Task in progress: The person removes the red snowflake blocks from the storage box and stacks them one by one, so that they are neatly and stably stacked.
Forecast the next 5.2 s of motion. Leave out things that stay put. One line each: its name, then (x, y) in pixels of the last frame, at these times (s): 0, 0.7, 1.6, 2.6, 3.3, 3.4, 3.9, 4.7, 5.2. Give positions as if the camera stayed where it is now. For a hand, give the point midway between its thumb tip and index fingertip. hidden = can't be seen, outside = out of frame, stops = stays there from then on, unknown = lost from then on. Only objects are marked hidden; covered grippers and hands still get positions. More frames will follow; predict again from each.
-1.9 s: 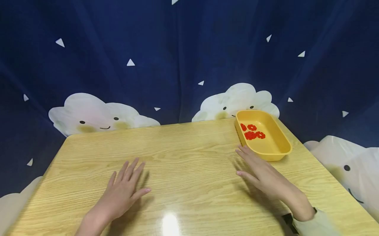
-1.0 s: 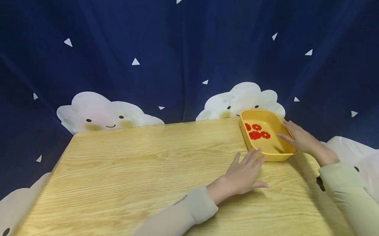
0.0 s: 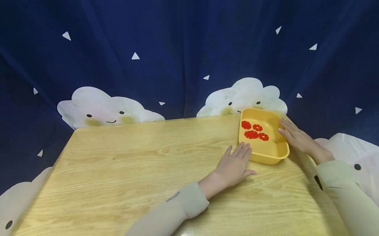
yellow plastic storage box: (264, 135) (243, 146) (223, 159) (210, 162) stops
red snowflake block: (249, 134) (249, 134) (249, 134) (249, 134) (209, 158) (210, 159) (210, 160) (206, 155) (152, 161)
left hand: (255, 160) (218, 160) (190, 157) (179, 154) (211, 160) (212, 160) (213, 161) (205, 156) (152, 162)
right hand: (281, 125) (271, 150) (247, 185) (230, 194) stops

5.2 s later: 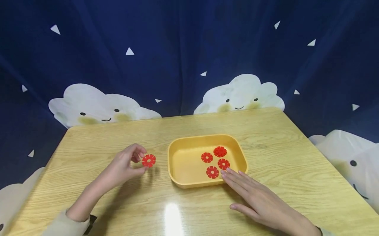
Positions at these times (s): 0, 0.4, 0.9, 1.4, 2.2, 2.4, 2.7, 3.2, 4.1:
red snowflake block: (149, 161) (130, 169) stops
red snowflake block: (207, 157) (207, 157) (207, 157) (207, 157) (207, 157) (207, 158) (207, 158) (207, 159) (185, 152)
left hand: (149, 161) (131, 169) (131, 170) (156, 155) (207, 155) (207, 156) (208, 157) (208, 159) (184, 154)

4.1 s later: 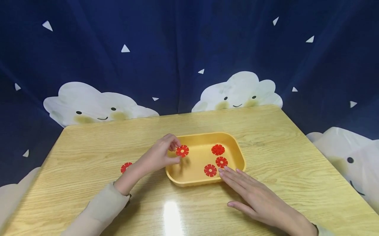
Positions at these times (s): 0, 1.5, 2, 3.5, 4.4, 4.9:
red snowflake block: (182, 151) (127, 168) stops
left hand: (181, 152) (127, 170) (140, 163) (212, 167) (213, 171) (212, 170)

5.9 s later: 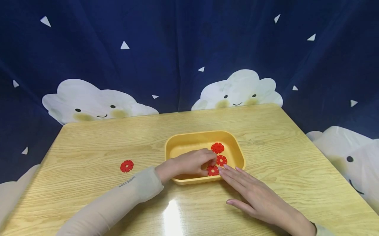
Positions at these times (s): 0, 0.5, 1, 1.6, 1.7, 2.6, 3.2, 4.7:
red snowflake block: (213, 170) (213, 169) (203, 157) (162, 150) (153, 150) (126, 164) stops
left hand: (212, 169) (211, 166) (200, 156) (158, 151) (149, 152) (124, 166) (124, 166) (218, 156)

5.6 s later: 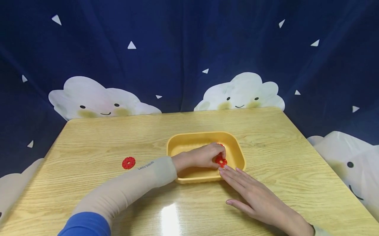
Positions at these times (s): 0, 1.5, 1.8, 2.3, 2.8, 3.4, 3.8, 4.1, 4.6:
red snowflake block: (221, 161) (210, 154) (195, 151) (159, 147) (132, 156) (128, 161) stops
left hand: (224, 163) (212, 155) (197, 152) (161, 149) (134, 158) (131, 163) (130, 162) (139, 156) (170, 147)

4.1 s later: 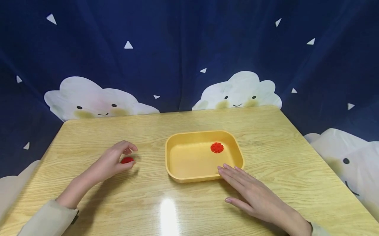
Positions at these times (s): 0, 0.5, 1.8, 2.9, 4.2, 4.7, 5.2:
red snowflake block: (217, 147) (217, 147) (218, 148) (218, 152) (211, 150) (185, 153) (145, 152)
left hand: (138, 156) (168, 147) (221, 147) (219, 152) (210, 150) (183, 153) (143, 153)

